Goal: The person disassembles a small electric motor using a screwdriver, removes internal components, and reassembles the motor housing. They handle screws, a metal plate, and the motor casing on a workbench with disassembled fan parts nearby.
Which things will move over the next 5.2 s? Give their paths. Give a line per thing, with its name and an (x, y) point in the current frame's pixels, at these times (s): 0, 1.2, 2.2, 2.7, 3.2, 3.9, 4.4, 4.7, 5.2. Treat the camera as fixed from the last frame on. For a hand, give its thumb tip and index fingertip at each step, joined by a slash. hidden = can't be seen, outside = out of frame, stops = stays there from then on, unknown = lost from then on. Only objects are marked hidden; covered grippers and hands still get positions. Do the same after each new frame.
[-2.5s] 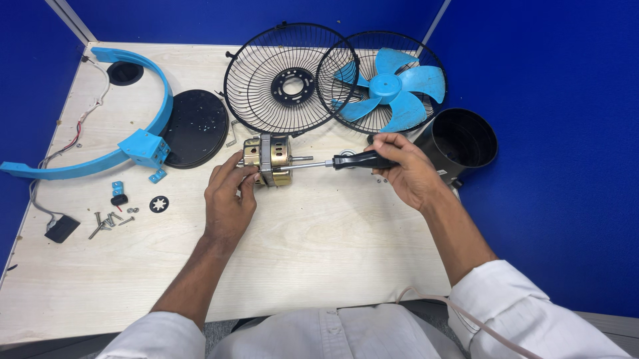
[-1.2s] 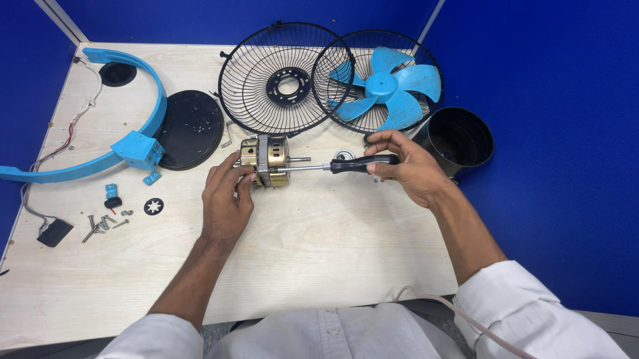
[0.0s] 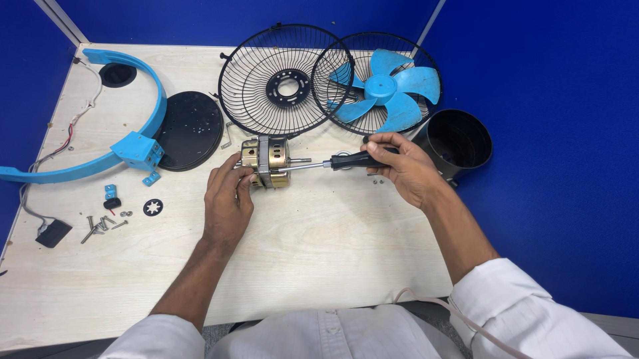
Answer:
black-handled screwdriver: (339, 162) (344, 164) (343, 160) (347, 168) (327, 181) (316, 178) stops
left hand: (252, 177)/(252, 174) (262, 182)/(257, 173) (279, 174)/(279, 171) (286, 175)/(284, 167) (277, 173)/(272, 170) (276, 175)/(275, 172) (284, 177)/(276, 172) (329, 163)/(326, 161) (385, 170)/(380, 175)
right hand: (371, 146)/(367, 145) (374, 148)/(375, 154) (374, 157)/(369, 168) (375, 173)/(369, 179) (338, 200)/(344, 188) (324, 200)/(331, 187) (321, 199)/(327, 185) (335, 165)/(330, 158) (388, 177)/(384, 165)

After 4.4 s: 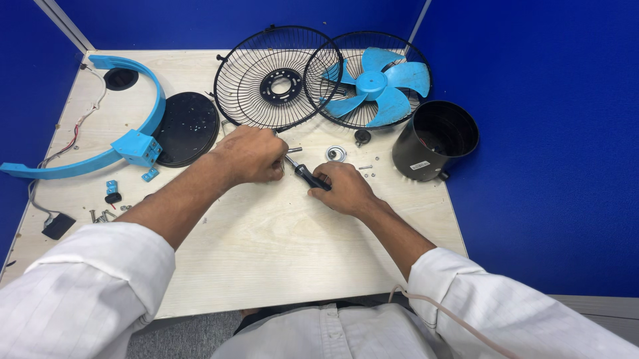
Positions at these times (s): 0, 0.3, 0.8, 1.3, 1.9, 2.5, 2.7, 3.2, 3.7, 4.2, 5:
left hand: (273, 172)/(265, 167) (313, 157)/(311, 155) (373, 165)/(368, 170) (356, 169)/(372, 157) (359, 169)/(382, 141) (372, 176)/(379, 146) (372, 170)/(379, 150) (344, 173)/(360, 163) (339, 181)/(351, 173) (369, 171)/(370, 164) (364, 179)/(358, 170)
right hand: (310, 194)/(318, 180) (321, 160)/(317, 154) (375, 171)/(372, 160) (382, 172)/(380, 167) (386, 179)/(379, 172) (383, 170)/(384, 163) (389, 173)/(382, 169) (375, 174)/(367, 168) (377, 176)/(372, 166) stops

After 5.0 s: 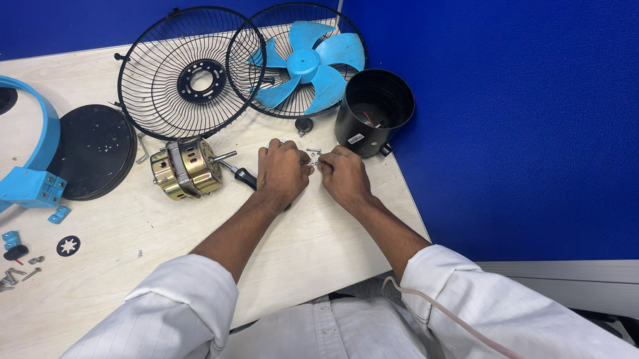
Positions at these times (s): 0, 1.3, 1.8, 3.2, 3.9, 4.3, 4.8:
left hand: (312, 173)/(304, 164) (311, 174)/(310, 160) (307, 171)/(303, 162) (306, 173)/(306, 166) (290, 143)/(279, 142) (142, 172)/(141, 171) (44, 267)/(47, 260)
right hand: (322, 164)/(322, 162) (323, 166)/(322, 160) (322, 165)/(324, 162) (317, 170)/(315, 169) (285, 137)/(276, 132) (150, 171)/(143, 164) (48, 265)/(50, 258)

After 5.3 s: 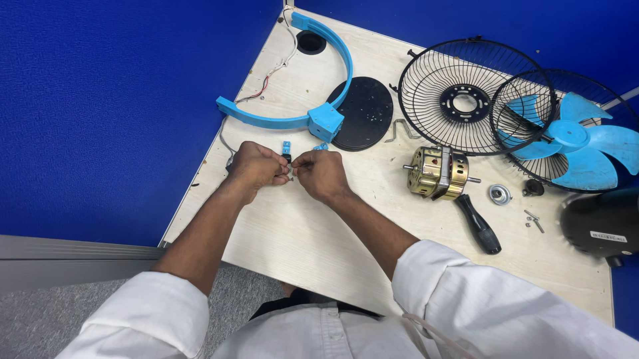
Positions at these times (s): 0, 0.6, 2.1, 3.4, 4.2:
brass-colored electric motor: (438, 174) (438, 174) (438, 174) (438, 174) (423, 180)
left hand: (281, 166)/(284, 165) (253, 105)/(255, 98) (293, 91)/(295, 85) (328, 149)/(333, 143) (421, 210)/(430, 156)
right hand: (299, 168)/(295, 166) (288, 112)/(284, 106) (308, 87)/(305, 79) (343, 168)/(338, 159) (431, 214)/(446, 185)

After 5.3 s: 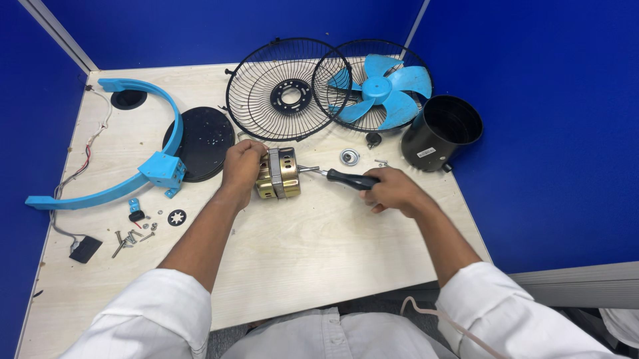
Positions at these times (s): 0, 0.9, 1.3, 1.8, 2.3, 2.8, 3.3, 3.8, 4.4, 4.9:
black-handled screwdriver: (335, 176) (343, 155) (346, 156) (348, 156) (350, 157) (349, 161) (352, 149) (347, 150) (346, 150) (340, 147)
right hand: (360, 195)/(358, 188) (372, 152)/(365, 153) (374, 154)/(368, 151) (375, 171)/(367, 154) (380, 180)/(363, 161) (371, 167)/(359, 154) (367, 161)/(358, 146) (365, 146)/(362, 142) (372, 135)/(375, 141) (372, 128)/(371, 137)

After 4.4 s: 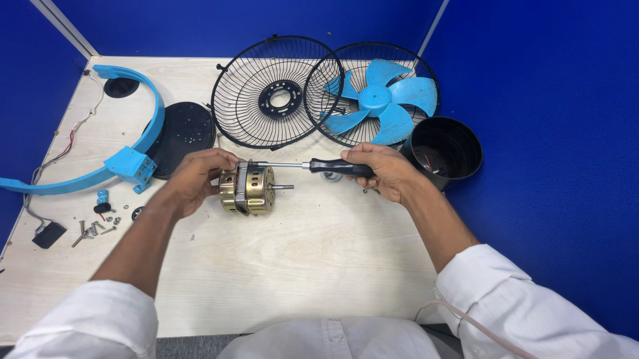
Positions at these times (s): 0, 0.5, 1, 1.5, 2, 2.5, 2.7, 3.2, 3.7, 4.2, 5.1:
black-handled screwdriver: (318, 166) (313, 162) (311, 154) (310, 151) (310, 152) (312, 155) (312, 148) (310, 143) (311, 146) (311, 140) (306, 136)
right hand: (346, 153)/(349, 159) (347, 145)/(347, 154) (353, 132)/(344, 145) (347, 134)/(341, 122) (357, 117)/(349, 149) (347, 125)/(345, 140) (353, 121)/(344, 124) (354, 116)/(343, 126) (364, 104)/(348, 119) (358, 103)/(347, 129) (347, 112)/(343, 115)

